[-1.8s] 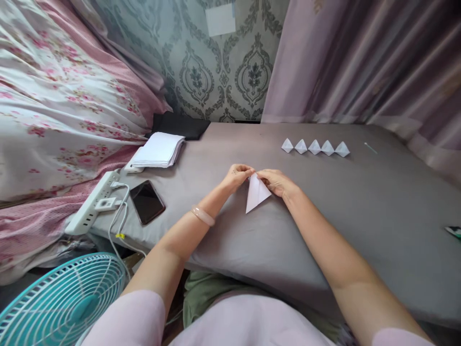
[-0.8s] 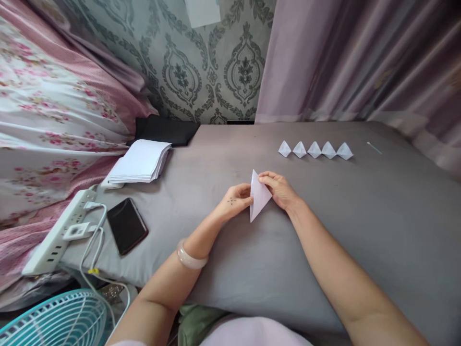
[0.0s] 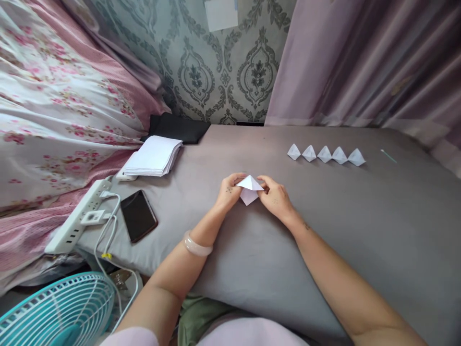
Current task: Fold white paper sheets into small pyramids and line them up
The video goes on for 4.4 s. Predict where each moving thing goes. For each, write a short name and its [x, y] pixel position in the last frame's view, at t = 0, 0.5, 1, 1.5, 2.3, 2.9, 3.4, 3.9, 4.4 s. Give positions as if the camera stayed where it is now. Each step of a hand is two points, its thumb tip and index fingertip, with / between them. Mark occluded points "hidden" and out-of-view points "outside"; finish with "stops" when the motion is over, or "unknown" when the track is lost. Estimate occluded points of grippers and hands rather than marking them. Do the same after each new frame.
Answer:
left hand: [244, 188]/[249, 176] [241, 190]/[246, 189] [238, 192]/[245, 195] [240, 188]/[244, 189] [239, 190]/[250, 192] [246, 194]/[250, 192] [246, 198]/[250, 192] [235, 190]/[239, 186] [246, 188]/[252, 189]
right hand: [260, 189]/[255, 178] [264, 194]/[251, 181] [266, 191]/[252, 184] [260, 189]/[255, 186] [262, 191]/[250, 183] [251, 200]/[251, 189] stops

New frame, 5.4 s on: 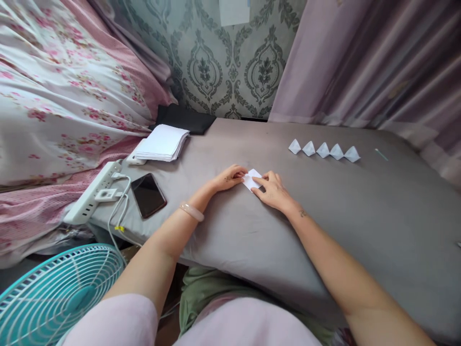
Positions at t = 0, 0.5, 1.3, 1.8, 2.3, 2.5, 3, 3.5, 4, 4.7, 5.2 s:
white folded paper: [252, 180] [252, 179] [261, 184] stops
left hand: [244, 180]/[249, 175] [247, 187]/[250, 184] [257, 191]/[259, 189] [260, 196]/[259, 186] [255, 189]/[257, 187] [252, 185]/[254, 186] [250, 181]/[248, 183] [249, 180]/[248, 182] [251, 179]/[249, 182] [256, 177]/[260, 175] [256, 178]/[260, 175]
right hand: [253, 188]/[252, 179] [254, 188]/[252, 180] [270, 188]/[263, 183] [276, 197]/[265, 187] [269, 195]/[262, 188] [268, 193]/[263, 188] [270, 182]/[268, 186] [271, 180]/[272, 185] [269, 180]/[272, 186] stops

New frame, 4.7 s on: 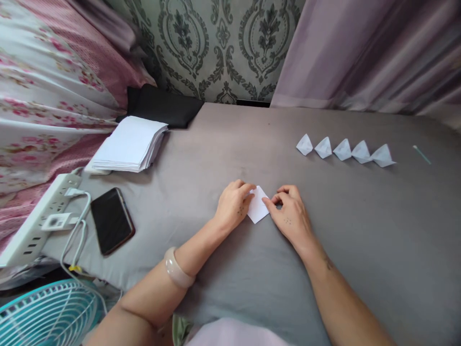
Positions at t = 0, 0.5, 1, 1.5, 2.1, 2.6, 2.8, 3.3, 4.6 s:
left hand: [250, 193]/[256, 189] [250, 194]/[256, 188] [252, 202]/[252, 204] [252, 211]/[254, 208] [237, 196]/[237, 198] [238, 199]/[235, 197] [238, 200]/[235, 197] [245, 214]/[249, 211] [245, 202]/[242, 202]
right hand: [265, 199]/[272, 205] [265, 199]/[271, 205] [267, 201]/[273, 205] [273, 200]/[266, 196] [257, 210]/[253, 202] [259, 212]/[253, 203] [255, 214]/[251, 200] [258, 212]/[251, 201] [258, 201]/[255, 185]

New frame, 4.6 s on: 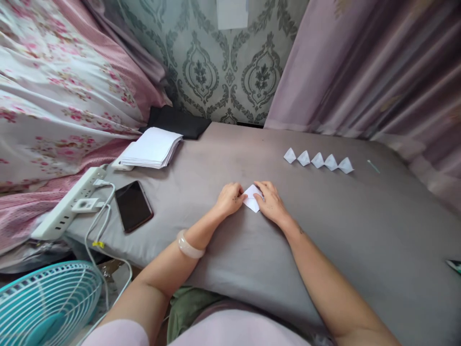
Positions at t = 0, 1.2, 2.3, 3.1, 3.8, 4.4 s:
white folded paper: [252, 198] [256, 182] [253, 190] stops
left hand: [245, 195]/[243, 195] [257, 189]/[253, 186] [248, 195]/[248, 196] [243, 191]/[241, 195] stops
right hand: [256, 194]/[253, 182] [259, 191]/[260, 190] [263, 196]/[259, 195] [262, 188]/[265, 193] stops

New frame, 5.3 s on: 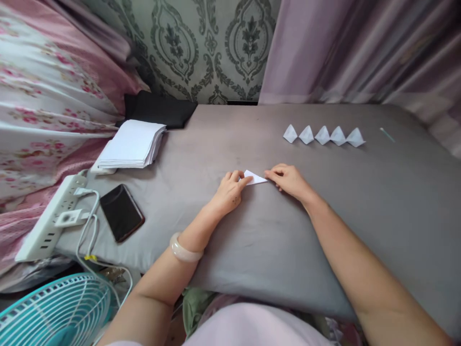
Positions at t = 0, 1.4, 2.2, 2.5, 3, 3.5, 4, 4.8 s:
white folded paper: [254, 178] [249, 178] [247, 180] [246, 179] [244, 180] [248, 179] stops
left hand: [237, 188]/[253, 179] [238, 188]/[254, 179] [215, 169]/[220, 167] [215, 170]/[221, 167] [225, 174]/[231, 172] [240, 184]/[245, 185] [234, 185]/[244, 184] [235, 185]/[243, 182]
right hand: [265, 174]/[265, 179] [260, 188]/[247, 179] [241, 199]/[238, 186] [237, 200]/[236, 186] [242, 201]/[241, 186] [252, 197]/[248, 187] [253, 192]/[248, 189] [259, 184]/[249, 178]

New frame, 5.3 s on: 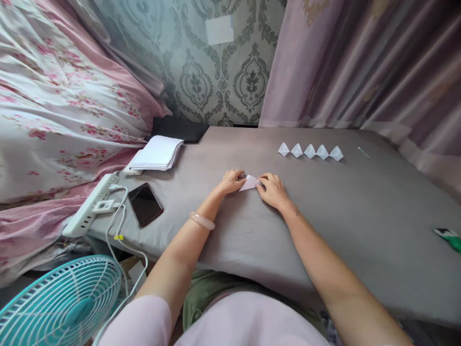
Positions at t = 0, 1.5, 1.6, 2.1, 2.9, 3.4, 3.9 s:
white folded paper: [249, 183] [253, 171] [255, 173] [258, 179] [257, 183] [257, 172] [256, 180]
left hand: [244, 181]/[247, 174] [252, 173]/[252, 171] [254, 173]/[254, 173] [254, 171]/[256, 183] [256, 181]/[255, 182] [255, 174]/[250, 166] [253, 173]/[252, 175]
right hand: [258, 186]/[256, 181] [260, 176]/[256, 174] [260, 176]/[258, 175] [262, 180]/[263, 189] [260, 181]/[259, 185] [262, 173]/[267, 171] [259, 177]/[263, 167]

